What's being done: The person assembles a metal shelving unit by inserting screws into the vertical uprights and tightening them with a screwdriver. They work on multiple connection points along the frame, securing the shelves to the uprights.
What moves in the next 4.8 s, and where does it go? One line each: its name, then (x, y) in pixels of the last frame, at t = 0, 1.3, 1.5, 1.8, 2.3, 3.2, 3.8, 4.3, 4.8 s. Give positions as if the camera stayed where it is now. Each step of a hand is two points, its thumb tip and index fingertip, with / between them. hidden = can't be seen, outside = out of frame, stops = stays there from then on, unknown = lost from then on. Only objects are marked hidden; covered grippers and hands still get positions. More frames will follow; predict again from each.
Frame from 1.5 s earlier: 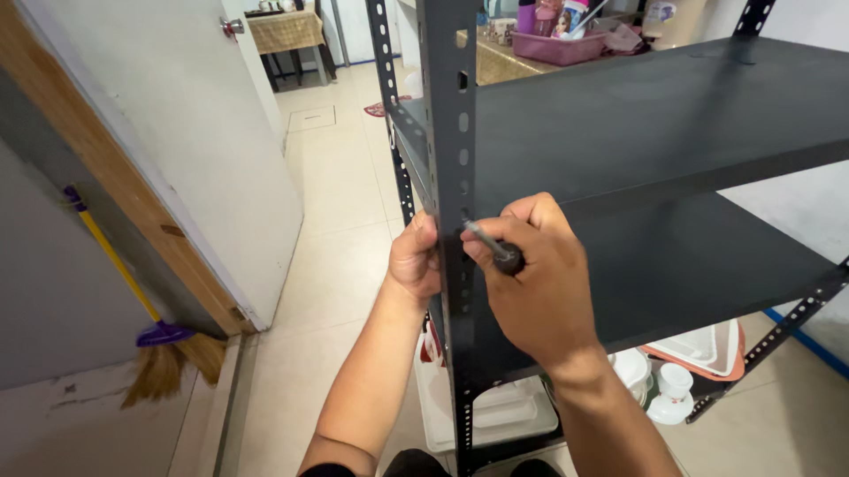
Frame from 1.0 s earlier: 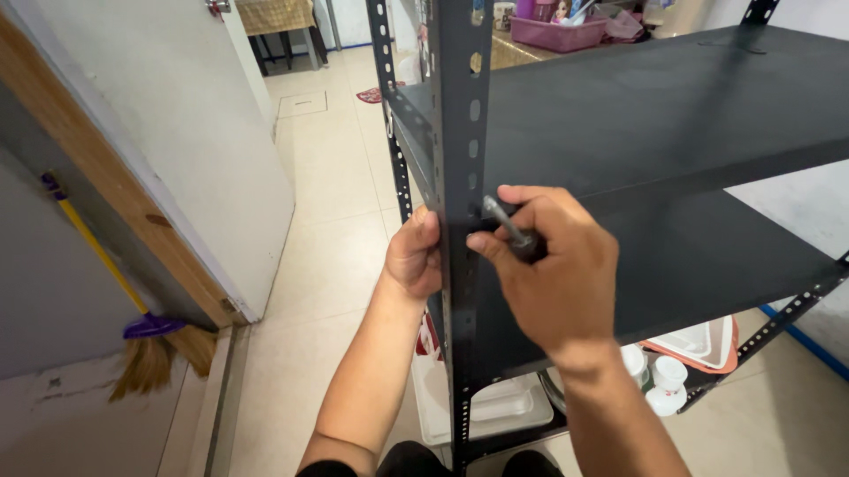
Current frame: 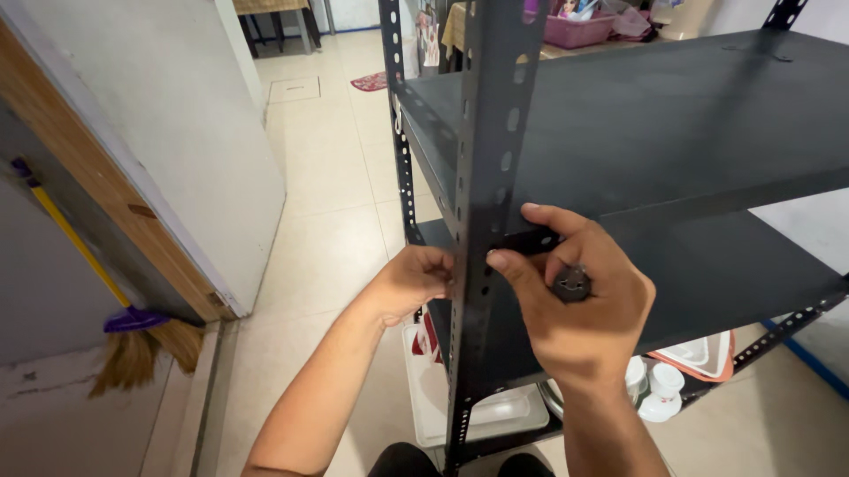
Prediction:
black-handled screwdriver: (572, 282) (577, 298) (573, 304) (565, 306) (562, 309) (558, 314) (562, 314) (563, 309) (594, 336)
left hand: (447, 290)/(461, 278) (501, 231)/(526, 194) (488, 250)/(516, 204) (490, 245)/(522, 192) (492, 261)/(524, 207) (491, 260)/(522, 209) (508, 225)/(541, 173) (489, 251)/(521, 201) (471, 233)/(501, 210)
right hand: (503, 249)/(550, 280) (509, 260)/(549, 296) (500, 263)/(548, 297) (496, 262)/(551, 296) (495, 263)/(548, 300) (498, 268)/(550, 306) (499, 269)/(552, 308) (498, 262)/(548, 301) (552, 336)/(596, 287)

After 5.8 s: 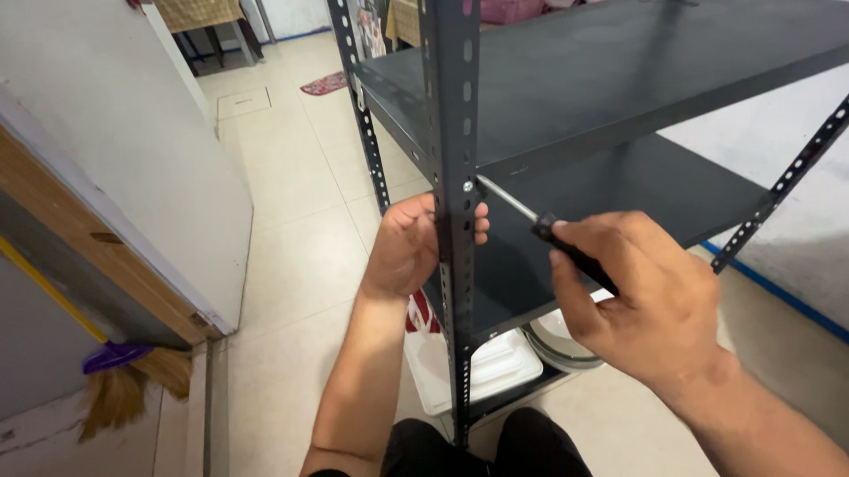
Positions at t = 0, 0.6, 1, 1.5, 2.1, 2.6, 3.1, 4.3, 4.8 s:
black-handled screwdriver: (548, 229) (605, 188) (610, 185) (593, 234) (532, 247) (528, 248) (527, 251) (561, 223) (562, 237)
left hand: (413, 214)/(469, 206) (435, 232)/(456, 207) (434, 228)/(457, 204) (401, 194)/(465, 180) (473, 220)/(465, 201) (422, 182)/(467, 164) (431, 178)/(473, 166) (436, 181)/(478, 189) (437, 193)/(477, 197)
right hand: (562, 245)/(565, 233) (571, 193)/(547, 212) (583, 182)/(561, 212) (606, 253)/(591, 243) (549, 260)/(512, 238) (534, 287)/(549, 248) (532, 291)/(543, 248) (593, 234)/(615, 240) (567, 252)/(589, 242)

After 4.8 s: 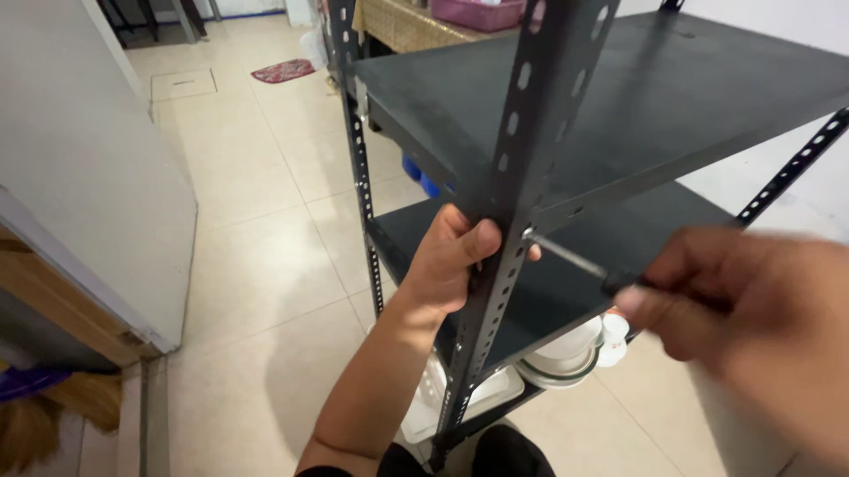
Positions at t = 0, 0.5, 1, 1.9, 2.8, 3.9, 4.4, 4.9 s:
black-handled screwdriver: (618, 282) (613, 288) (609, 268) (580, 263) (682, 318) (560, 263) (623, 277) outside
small silver screw: (528, 233) (532, 231) (530, 233) (538, 232) (560, 205) stops
left hand: (485, 232)/(521, 234) (491, 228)/(528, 237) (486, 232)/(525, 231) (494, 232)/(530, 239) (521, 255)/(509, 233) (525, 273)/(511, 259) (468, 274)/(476, 251) (504, 135)/(497, 139)
right hand: (626, 299)/(649, 289) (642, 322)/(624, 283) (644, 303)/(617, 258) (577, 286)/(587, 271) (646, 302)/(648, 310) (520, 253)/(512, 255) (581, 261)/(576, 259) outside

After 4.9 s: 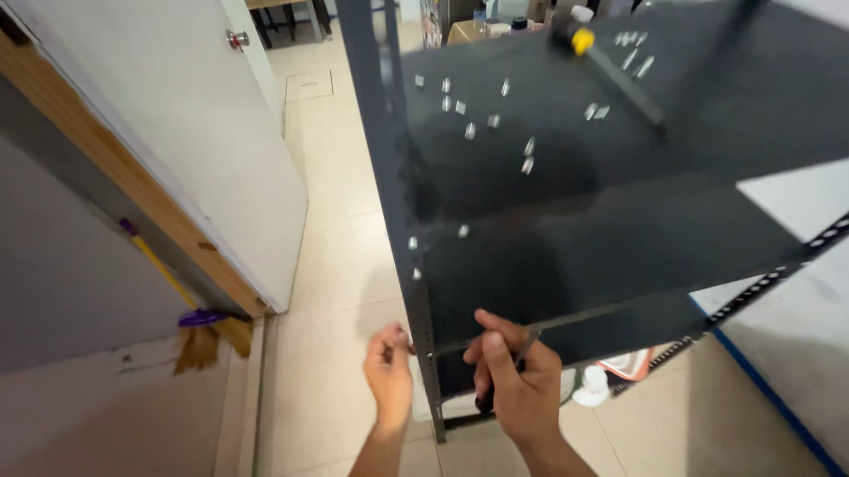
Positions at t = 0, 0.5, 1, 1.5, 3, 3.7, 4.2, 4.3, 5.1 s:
black-handled screwdriver: (511, 363) (609, 269) (520, 185) hidden (455, 396) (451, 390) (446, 389) stops
left hand: (400, 330)/(405, 323) (464, 187)/(464, 167) (429, 191)/(433, 186) (393, 350)/(396, 348) (400, 360)/(410, 358) (413, 345)/(431, 338) (429, 352)/(441, 343) stops
right hand: (492, 334)/(479, 314) (572, 261)/(575, 240) (508, 203)/(512, 188) (526, 206)/(531, 186) (430, 379)/(432, 377) (431, 371)/(439, 364) (427, 368)/(433, 366) (426, 366)/(431, 366) (429, 366)/(445, 378)

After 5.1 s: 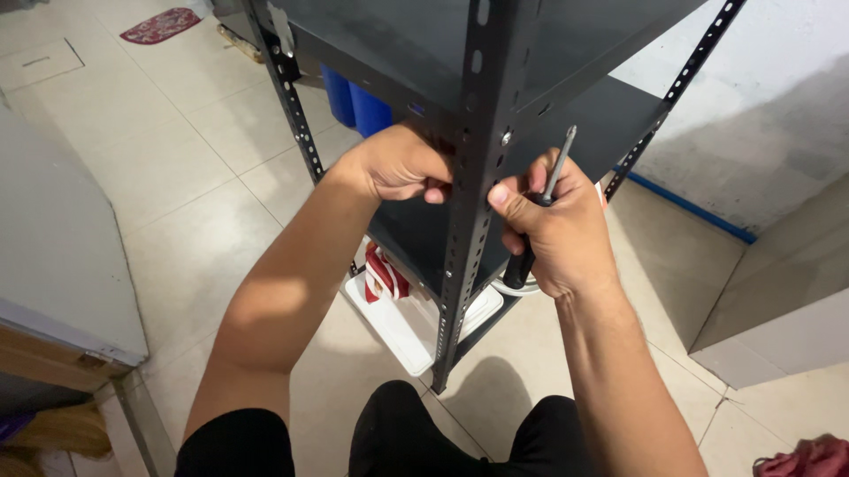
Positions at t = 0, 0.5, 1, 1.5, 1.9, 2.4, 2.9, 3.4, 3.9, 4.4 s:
black-handled screwdriver: (543, 201) (542, 202) (548, 202) (550, 204) (549, 205) (551, 225) (566, 260) (574, 239) (577, 238) (565, 245)
left hand: (470, 178)/(488, 159) (467, 181)/(486, 140) (415, 149)/(462, 116) (418, 152)/(470, 107) (440, 185)/(472, 123) (475, 182)/(472, 132) (498, 187)/(498, 167) (496, 183)/(495, 173) (494, 184)/(492, 179) (494, 186)/(492, 182)
right hand: (498, 185)/(538, 185) (497, 183)/(537, 184) (503, 184)/(542, 186) (504, 184)/(543, 186) (502, 185)/(542, 187) (519, 203)/(544, 193) (563, 275)/(572, 248) (576, 264)/(579, 246) (590, 258)/(582, 240) (568, 264)/(566, 229)

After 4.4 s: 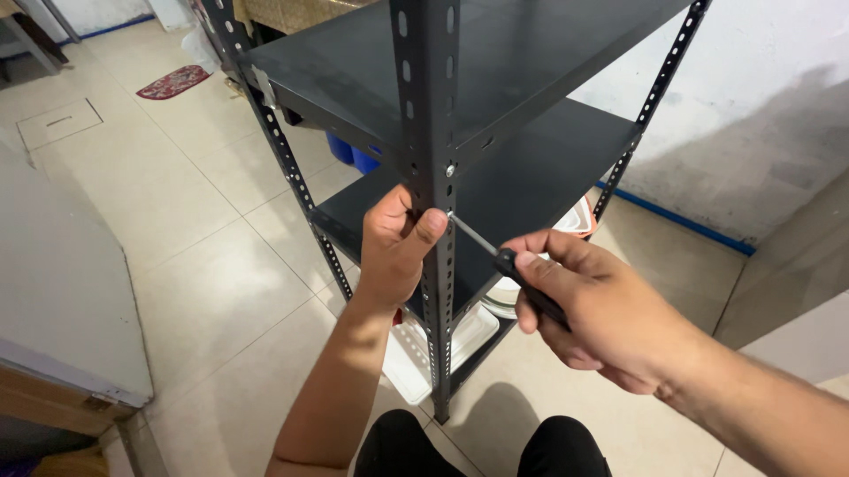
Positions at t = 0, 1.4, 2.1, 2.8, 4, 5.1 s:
black-handled screwdriver: (508, 262) (514, 255) (515, 251) (791, 54) outside outside
left hand: (439, 213)/(442, 210) (441, 216)/(441, 218) (434, 214)/(437, 217) (438, 247)/(444, 247) outside outside
right hand: (511, 280)/(509, 249) (549, 273)/(527, 247) (522, 263)/(531, 252) (705, 67)/(697, 121) outside outside

